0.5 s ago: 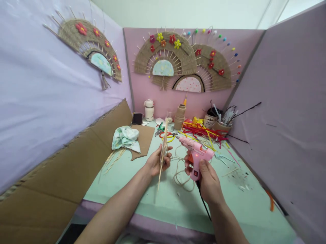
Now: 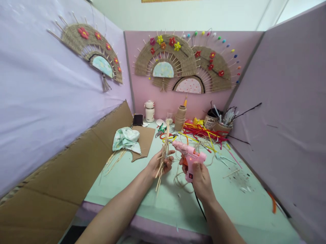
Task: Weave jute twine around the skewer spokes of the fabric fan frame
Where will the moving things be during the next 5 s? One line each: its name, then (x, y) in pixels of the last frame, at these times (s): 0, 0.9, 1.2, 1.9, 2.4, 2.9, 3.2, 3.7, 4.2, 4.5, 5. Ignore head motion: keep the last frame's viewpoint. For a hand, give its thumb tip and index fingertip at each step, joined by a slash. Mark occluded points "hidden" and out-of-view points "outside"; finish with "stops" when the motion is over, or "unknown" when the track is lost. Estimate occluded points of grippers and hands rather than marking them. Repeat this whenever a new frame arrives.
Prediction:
fabric fan frame with skewer spokes: (165, 155) (165, 154) (165, 154) (165, 155) (166, 155) (166, 154) (167, 154) (166, 154) (171, 154) (173, 158) (173, 157)
pink hot glue gun: (191, 157) (190, 157) (190, 156) (190, 156) (190, 156) (193, 155) (224, 153) (231, 171) (235, 175) stops
loose jute twine: (180, 178) (180, 178) (180, 178) (180, 178) (180, 178) (180, 178) (180, 178) (180, 178) (180, 178) (188, 175) (188, 174)
left hand: (165, 148)/(173, 151) (166, 148)/(174, 152) (166, 148)/(174, 152) (167, 148)/(174, 152) (166, 148)/(175, 153) (167, 148)/(176, 153) (166, 147)/(174, 152) (166, 146)/(173, 148) (171, 149)/(173, 148) (175, 154)/(177, 151) (175, 153)/(175, 151)
right hand: (194, 160)/(182, 162) (192, 159)/(180, 161) (191, 159)/(180, 161) (192, 160)/(181, 160) (192, 160)/(181, 162) (195, 159)/(185, 161) (220, 157)/(221, 157) (232, 174)/(236, 172) (181, 157)/(178, 145) (180, 155)/(179, 148) (186, 150)/(186, 152)

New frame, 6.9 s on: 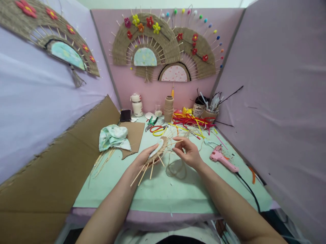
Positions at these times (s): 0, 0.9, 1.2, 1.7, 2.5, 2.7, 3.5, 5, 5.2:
left hand: (159, 144)/(163, 148) (163, 146)/(165, 151) (163, 147)/(165, 152) (163, 147)/(165, 152) (158, 141)/(158, 142) (159, 140)/(158, 140) (158, 141)/(155, 139) (160, 143)/(157, 140) (160, 143)/(157, 140)
right hand: (174, 148)/(173, 139) (174, 148)/(171, 146) (175, 149)/(172, 146) (175, 150)/(173, 148) (176, 146)/(176, 141) (174, 144)/(172, 146) (176, 143)/(176, 143) (175, 145)/(176, 147) (175, 145)/(176, 147)

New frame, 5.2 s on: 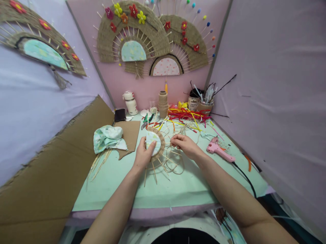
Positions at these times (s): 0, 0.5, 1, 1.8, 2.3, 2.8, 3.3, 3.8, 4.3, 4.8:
fabric fan frame with skewer spokes: (154, 144) (155, 144) (154, 144) (154, 143) (154, 143) (154, 145) (158, 147) (150, 141) stops
pink hot glue gun: (217, 150) (217, 150) (217, 150) (217, 150) (217, 150) (217, 150) (217, 150) (217, 150) (215, 149) (224, 144)
left hand: (155, 141)/(153, 138) (156, 142)/(153, 138) (156, 141)/(152, 138) (156, 142)/(152, 138) (156, 141)/(153, 138) (156, 140)/(154, 139) (159, 146)/(159, 140) (151, 139)/(150, 134) stops
right hand: (171, 141)/(172, 142) (171, 140)/(172, 142) (171, 140)/(171, 142) (171, 141)/(172, 146) (171, 141)/(173, 146) (179, 127)/(173, 139) (170, 143)/(170, 141) (191, 132)/(190, 130) (218, 152)/(223, 151) (223, 148)/(227, 147)

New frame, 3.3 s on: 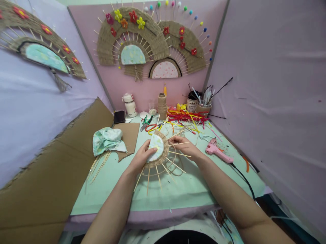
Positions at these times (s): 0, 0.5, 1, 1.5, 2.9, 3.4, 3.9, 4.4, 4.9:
fabric fan frame with skewer spokes: (157, 148) (150, 143) (148, 142) (148, 142) (154, 144) stops
pink hot glue gun: (215, 150) (215, 150) (214, 150) (222, 145) hidden (186, 144) (200, 148) (210, 152) (219, 156)
left hand: (158, 147)/(158, 142) (151, 141)/(150, 136) (149, 140)/(147, 135) (149, 140)/(147, 136) (154, 144)/(151, 138) (155, 144)/(151, 138) (154, 144)/(151, 138) (152, 142)/(150, 138) (153, 144)/(155, 139)
right hand: (169, 144)/(169, 143) (189, 134)/(189, 132) (216, 154)/(221, 152) (221, 149)/(225, 148) unknown

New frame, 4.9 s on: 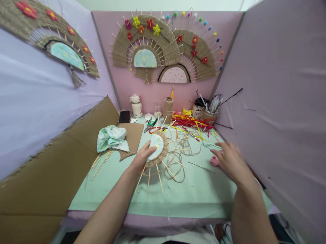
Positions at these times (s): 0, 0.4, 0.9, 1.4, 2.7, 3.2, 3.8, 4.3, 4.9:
fabric fan frame with skewer spokes: (157, 148) (160, 152) (161, 154) (161, 155) (161, 156) (161, 155) (157, 151) (159, 152) (160, 153)
left hand: (158, 147)/(159, 141) (159, 151)/(163, 144) (162, 154)/(165, 148) (163, 154)/(165, 148) (162, 156)/(165, 148) (161, 155)/(164, 147) (161, 148)/(158, 146) (163, 150)/(160, 148) (163, 151)/(161, 148)
right hand: (210, 149)/(212, 146) (172, 150)/(170, 147) (179, 149)/(180, 148) (183, 154)/(182, 152) (180, 151)/(182, 152) (180, 146)/(181, 146) (181, 140)/(181, 142) (176, 147)/(182, 153) (176, 147)/(183, 153)

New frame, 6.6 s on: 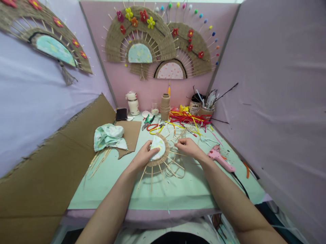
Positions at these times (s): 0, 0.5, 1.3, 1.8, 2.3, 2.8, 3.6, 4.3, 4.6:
fabric fan frame with skewer spokes: (158, 149) (157, 146) (154, 143) (155, 146) stops
pink hot glue gun: (219, 158) (219, 158) (215, 155) (226, 140) (193, 145) (187, 145) stops
left hand: (161, 148)/(159, 145) (158, 145)/(157, 140) (154, 142)/(156, 139) stops
right hand: (176, 145)/(180, 150) (188, 131)/(186, 138) (212, 158)/(219, 158) (219, 147)/(214, 140) (193, 150)/(183, 149) (185, 149)/(180, 148) (184, 149)/(179, 149) (184, 150)/(179, 148) (184, 150)/(180, 151)

